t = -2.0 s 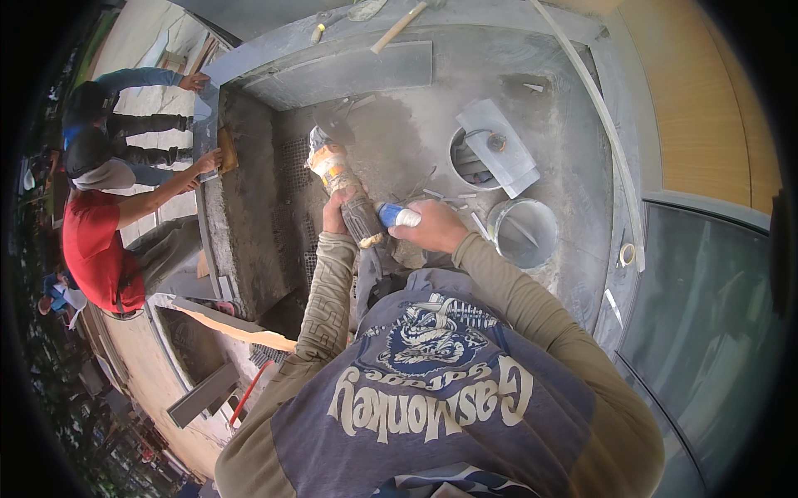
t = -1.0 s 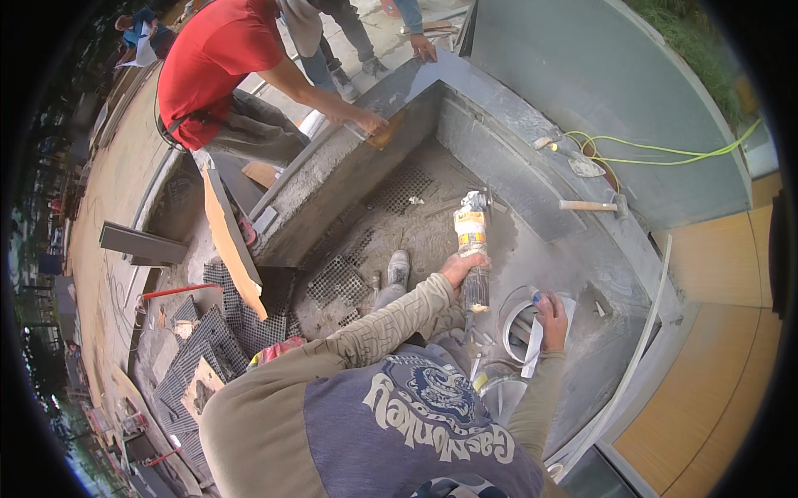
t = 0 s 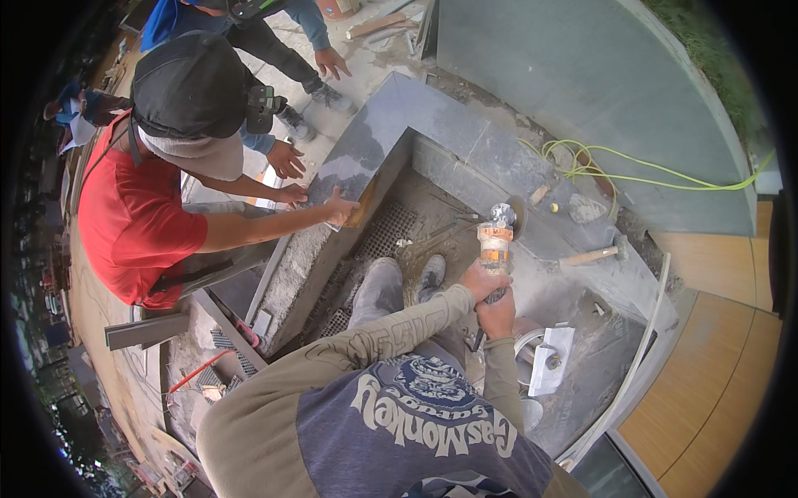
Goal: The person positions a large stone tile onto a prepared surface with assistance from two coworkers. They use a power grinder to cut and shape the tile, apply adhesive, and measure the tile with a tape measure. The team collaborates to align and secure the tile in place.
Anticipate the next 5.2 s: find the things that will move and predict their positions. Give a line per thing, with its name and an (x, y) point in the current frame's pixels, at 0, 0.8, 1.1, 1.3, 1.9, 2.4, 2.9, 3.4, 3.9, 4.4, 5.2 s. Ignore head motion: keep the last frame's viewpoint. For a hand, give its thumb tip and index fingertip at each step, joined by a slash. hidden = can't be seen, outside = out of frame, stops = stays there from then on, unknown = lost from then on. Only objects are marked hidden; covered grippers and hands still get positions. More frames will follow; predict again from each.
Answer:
orange and grey angle grinder: (495, 247) (449, 155) (448, 161) (457, 173) (459, 179) (459, 179) (465, 181) (465, 176) (476, 182) (464, 171) (418, 123)
large grey mitred stone tile: (359, 152) (359, 152) (370, 137) (365, 140) (368, 134) (375, 136) (374, 135) (367, 135) (367, 140) (369, 138) (372, 130)
left hand: (507, 281)/(496, 265) (454, 171)/(450, 168) (382, 168)/(353, 137) (383, 175)/(356, 136) (387, 162)/(359, 124) (407, 131)/(382, 95) (409, 130)/(385, 90) (394, 139)/(401, 149) (388, 151)/(390, 146) (390, 150)/(390, 146) (384, 171)/(356, 138)
right hand: (474, 292)/(496, 277) (422, 190)/(443, 181) (420, 195)/(439, 187) (429, 206)/(448, 199) (433, 211)/(453, 204) (432, 207)/(454, 201) (437, 208)/(458, 202) (438, 202)/(459, 197) (448, 210)/(469, 204) (440, 200)/(459, 193) (404, 155)/(424, 143)

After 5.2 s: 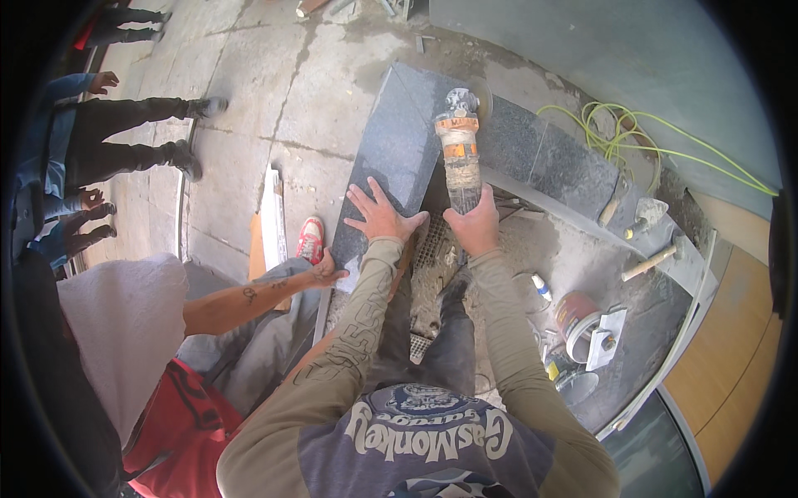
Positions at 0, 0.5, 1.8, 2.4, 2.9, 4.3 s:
orange and grey angle grinder: (460, 152) (401, 107) (393, 108) (394, 108) (394, 108) (400, 113)
left hand: (421, 217)/(369, 180) (419, 216)/(365, 165) (409, 101)/(403, 103) (410, 102)/(403, 106) (407, 103)/(396, 109) (418, 114)/(411, 112)
right hand: (452, 208)/(475, 181) (403, 159)/(429, 131) (397, 153)/(420, 126) (400, 158)/(422, 132) (402, 162)/(424, 136) (410, 170)/(433, 138)

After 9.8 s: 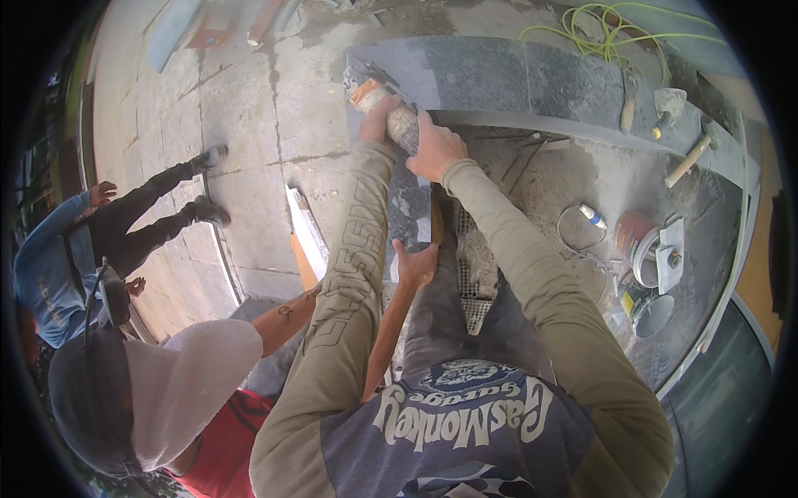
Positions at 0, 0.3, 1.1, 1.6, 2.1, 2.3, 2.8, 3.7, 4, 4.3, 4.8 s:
orange and grey angle grinder: (382, 106) (383, 108) (380, 104) (386, 107) (379, 104) (386, 109) (386, 108) (394, 114) (390, 111) (391, 109) (396, 114)
left hand: (396, 97)/(397, 98) (396, 99)/(396, 100) (395, 96)/(395, 97) (399, 100)/(400, 101) (395, 94)/(395, 97) (401, 100)/(401, 103) (399, 98)/(401, 101) (407, 105)/(407, 106) (403, 100)/(403, 102) (405, 100)/(404, 103) (411, 104)/(410, 106)

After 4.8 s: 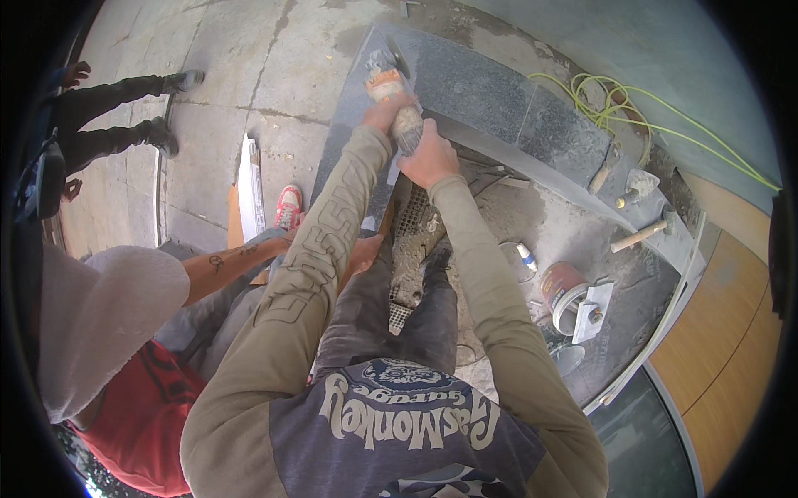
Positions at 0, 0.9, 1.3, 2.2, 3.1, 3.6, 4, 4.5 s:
orange and grey angle grinder: (394, 100) (395, 105) (390, 97) (394, 105) (397, 110) (397, 112) (395, 108) (399, 116)
left hand: (412, 96)/(408, 97) (410, 102)/(407, 105) (407, 95)/(405, 98) (411, 104)/(407, 104) (412, 107)/(410, 109) (417, 110)/(414, 112) (413, 105)/(412, 106) (416, 115)/(413, 115)
right hand: (404, 158)/(425, 133) (405, 166)/(427, 139) (402, 156)/(423, 131) (406, 165)/(426, 140) (408, 170)/(428, 143) (410, 173)/(431, 143) (408, 167)/(429, 135) (412, 178)/(432, 152)

